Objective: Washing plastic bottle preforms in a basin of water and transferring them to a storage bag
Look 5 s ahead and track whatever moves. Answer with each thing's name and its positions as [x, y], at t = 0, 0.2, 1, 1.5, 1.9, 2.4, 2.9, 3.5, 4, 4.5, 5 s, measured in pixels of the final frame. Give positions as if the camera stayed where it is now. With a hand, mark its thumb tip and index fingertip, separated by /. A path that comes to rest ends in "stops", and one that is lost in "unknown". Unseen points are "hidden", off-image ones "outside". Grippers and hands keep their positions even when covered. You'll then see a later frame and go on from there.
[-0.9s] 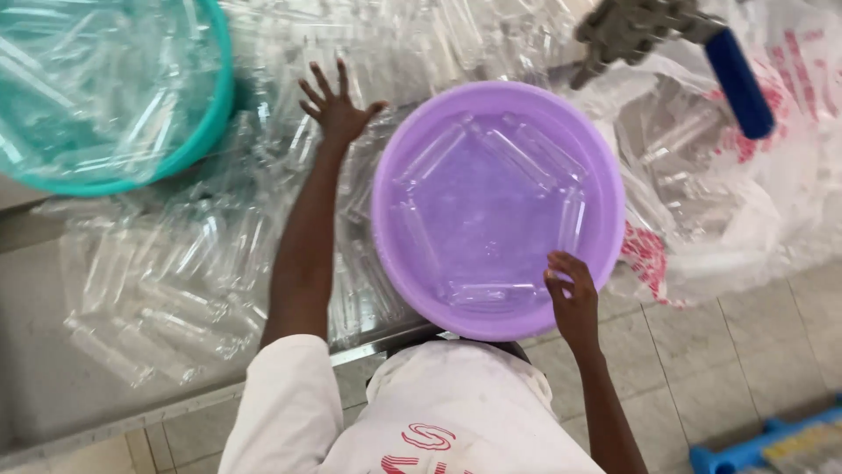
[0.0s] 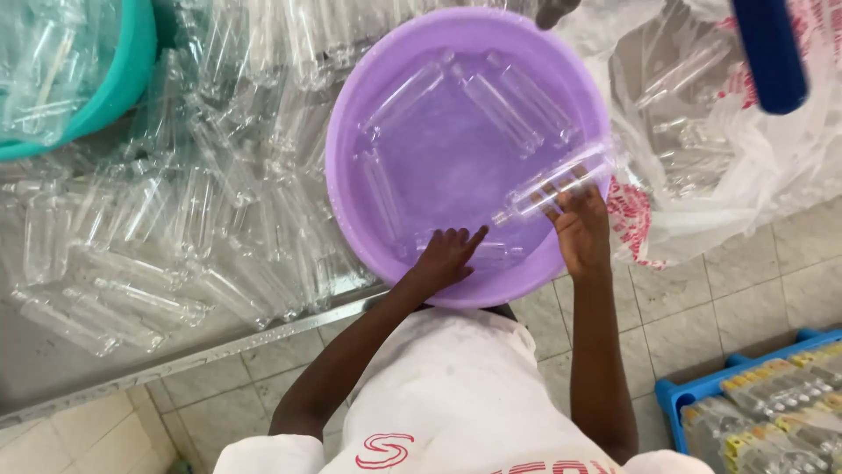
clear plastic bottle: [555, 184] [601, 191] [457, 185] [465, 172] [459, 159] [450, 160] [449, 156] stops
clear plastic bottle: [471, 250] [464, 219] [427, 181] [432, 163] [429, 155] [418, 158] stops
clear plastic bottle: [499, 112] [499, 112] [486, 111] [496, 146] [491, 148] [480, 146] stops
clear plastic bottle: [534, 99] [534, 99] [519, 100] [527, 138] [523, 144] [511, 140] stops
left hand: [470, 271]/[487, 227] [475, 238]/[467, 198] [475, 185]/[440, 168] [479, 180]/[445, 137] [470, 171]/[440, 130] [461, 164]/[425, 129] stops
right hand: [563, 195]/[585, 172] [568, 208]/[629, 180] [480, 136]/[500, 88] [482, 164]/[512, 120] [479, 162]/[512, 124] [468, 155]/[500, 117] [470, 156]/[501, 121] [469, 157]/[497, 122] stops

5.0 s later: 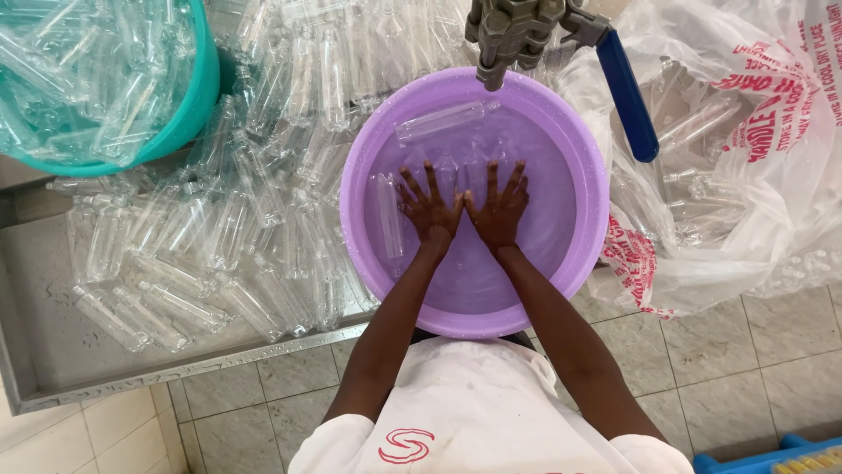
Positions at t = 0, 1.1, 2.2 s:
clear plastic bottle: [447, 186] [456, 217] [448, 257]
clear plastic bottle: [418, 186] [453, 235] [441, 279]
clear plastic bottle: [478, 182] [491, 211] [483, 252]
clear plastic bottle: [508, 178] [496, 231] [493, 272]
left hand: [461, 195]/[425, 162] [454, 202]/[431, 185] [456, 236]/[420, 216]
right hand: [466, 191]/[494, 158] [505, 200]/[501, 193] [500, 286]/[485, 273]

